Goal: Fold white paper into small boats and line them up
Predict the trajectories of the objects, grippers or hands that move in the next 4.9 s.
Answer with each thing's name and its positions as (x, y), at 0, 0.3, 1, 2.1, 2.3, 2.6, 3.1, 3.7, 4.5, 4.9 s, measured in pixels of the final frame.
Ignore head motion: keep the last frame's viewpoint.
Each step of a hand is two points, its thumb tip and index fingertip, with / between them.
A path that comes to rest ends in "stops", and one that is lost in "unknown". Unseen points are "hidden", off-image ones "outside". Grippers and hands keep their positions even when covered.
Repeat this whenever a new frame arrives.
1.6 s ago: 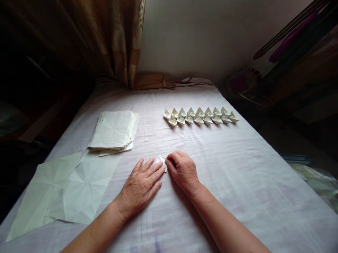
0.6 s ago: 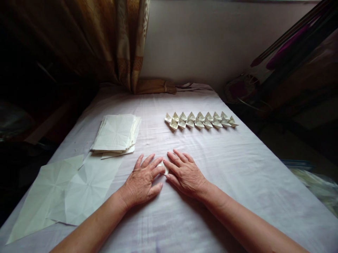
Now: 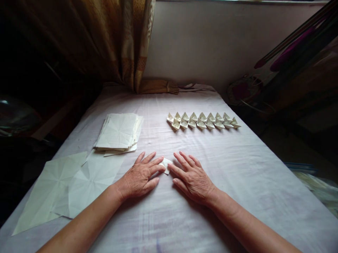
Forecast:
left hand: (155, 178)/(165, 172) (156, 175)/(165, 167) (153, 182)/(161, 171) (163, 177)/(165, 164) (164, 177)/(165, 162) (161, 186)/(163, 167) (166, 186)/(167, 168) (164, 179)/(167, 166) (163, 162)/(163, 164) (164, 161)/(165, 163)
right hand: (173, 180)/(167, 166) (171, 185)/(165, 171) (164, 170)/(161, 160) (169, 183)/(164, 171) (169, 183)/(164, 171) (169, 183)/(164, 171) (170, 185)/(165, 171) (180, 172)/(174, 164) (175, 174)/(169, 166) (172, 176)/(168, 164)

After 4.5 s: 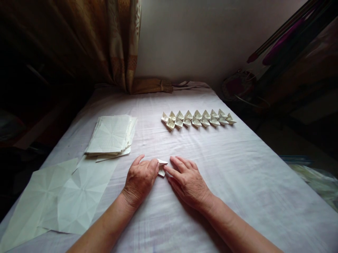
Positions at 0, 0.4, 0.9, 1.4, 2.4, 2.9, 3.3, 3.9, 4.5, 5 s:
left hand: (157, 164)/(157, 166) (158, 163)/(160, 165) (159, 165)/(161, 165) (159, 168)/(164, 166) (160, 171)/(167, 165) (164, 173)/(168, 165) (164, 174)/(168, 163) (151, 175)/(160, 171) (152, 184)/(158, 171) (155, 181)/(157, 165)
right hand: (170, 176)/(164, 168) (168, 178)/(164, 165) (166, 179)/(165, 163) (167, 176)/(165, 164) (169, 173)/(168, 162) (171, 172)/(166, 162) (170, 171)/(167, 162) (169, 187)/(167, 176) (165, 192)/(163, 176) (166, 191)/(162, 175)

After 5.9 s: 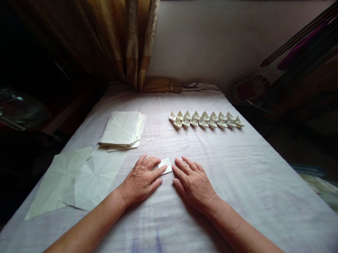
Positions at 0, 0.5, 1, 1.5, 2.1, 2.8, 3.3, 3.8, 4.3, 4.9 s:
small folded white paper: (165, 166) (166, 170) (163, 170) (167, 166) (170, 156) (170, 156) (169, 156) (169, 156) (167, 157) (166, 159)
left hand: (161, 179)/(167, 168) (165, 186)/(170, 173) (165, 192)/(169, 180) (163, 192)/(171, 175) (166, 174)/(171, 159) (166, 170)/(169, 155) (162, 166)/(167, 155) (162, 165)/(166, 154) (159, 162)/(165, 154) (162, 165)/(165, 163)
right hand: (175, 178)/(172, 167) (177, 184)/(173, 171) (167, 175)/(163, 164) (180, 162)/(174, 151) (176, 165)/(170, 158) (174, 167)/(168, 162) (174, 166)/(169, 160) (175, 166)/(169, 158) (175, 166)/(169, 156) (173, 167)/(167, 162)

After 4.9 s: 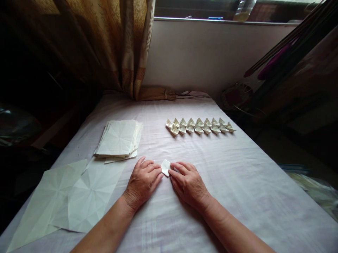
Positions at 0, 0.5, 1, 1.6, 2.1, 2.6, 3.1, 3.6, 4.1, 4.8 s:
left hand: (162, 174)/(164, 172) (166, 176)/(168, 162) (167, 183)/(168, 166) (164, 192)/(168, 176) (165, 192)/(168, 176) (162, 196)/(167, 179) (162, 195)/(166, 180) (164, 199)/(165, 180) (162, 191)/(160, 175) (164, 179)/(167, 173)
right hand: (173, 176)/(167, 171) (173, 175)/(166, 170) (173, 177)/(165, 168) (174, 182)/(169, 170) (167, 180)/(162, 164) (178, 185)/(171, 170) (175, 183)/(168, 171) (175, 180)/(170, 168) (175, 179)/(170, 168) (176, 178)/(170, 168)

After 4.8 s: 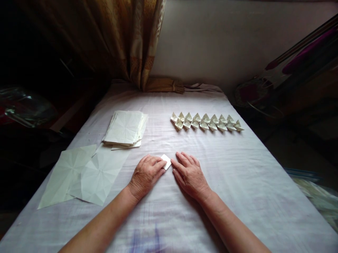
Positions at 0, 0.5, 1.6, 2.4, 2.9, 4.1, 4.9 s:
small folded white paper: (165, 162) (166, 162) (163, 169) stops
left hand: (164, 169)/(167, 164) (165, 167)/(166, 165) (159, 165)/(155, 169) (158, 164)/(156, 167) (156, 166)/(162, 161) (156, 165)/(163, 162) (164, 165)/(164, 164)
right hand: (175, 169)/(170, 160) (173, 166)/(169, 163) (169, 166)/(168, 169) (168, 164)/(169, 167) (167, 164)/(169, 167) (167, 166)/(171, 161) (175, 168)/(172, 162)

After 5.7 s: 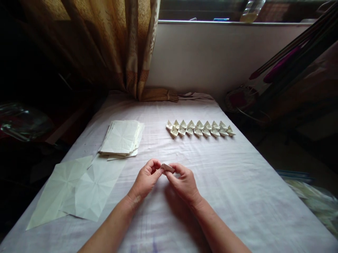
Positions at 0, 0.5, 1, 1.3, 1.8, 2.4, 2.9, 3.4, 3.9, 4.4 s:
small folded white paper: (167, 169) (163, 175) stops
left hand: (164, 168)/(161, 168) (158, 178)/(158, 180) (159, 177)/(158, 179) (159, 173)/(157, 177) (159, 173)/(158, 177) (161, 173)/(158, 175) (155, 177)/(156, 177) (156, 176)/(156, 179) (155, 176)/(156, 177) (160, 180)/(165, 177)
right hand: (168, 170)/(166, 171) (165, 178)/(165, 182) (170, 174)/(171, 177) (169, 172)/(172, 178) (170, 173)/(173, 178) (167, 173)/(167, 175) (167, 173)/(164, 170) (166, 173)/(165, 172) (166, 172)/(165, 173) (166, 176)/(163, 172)

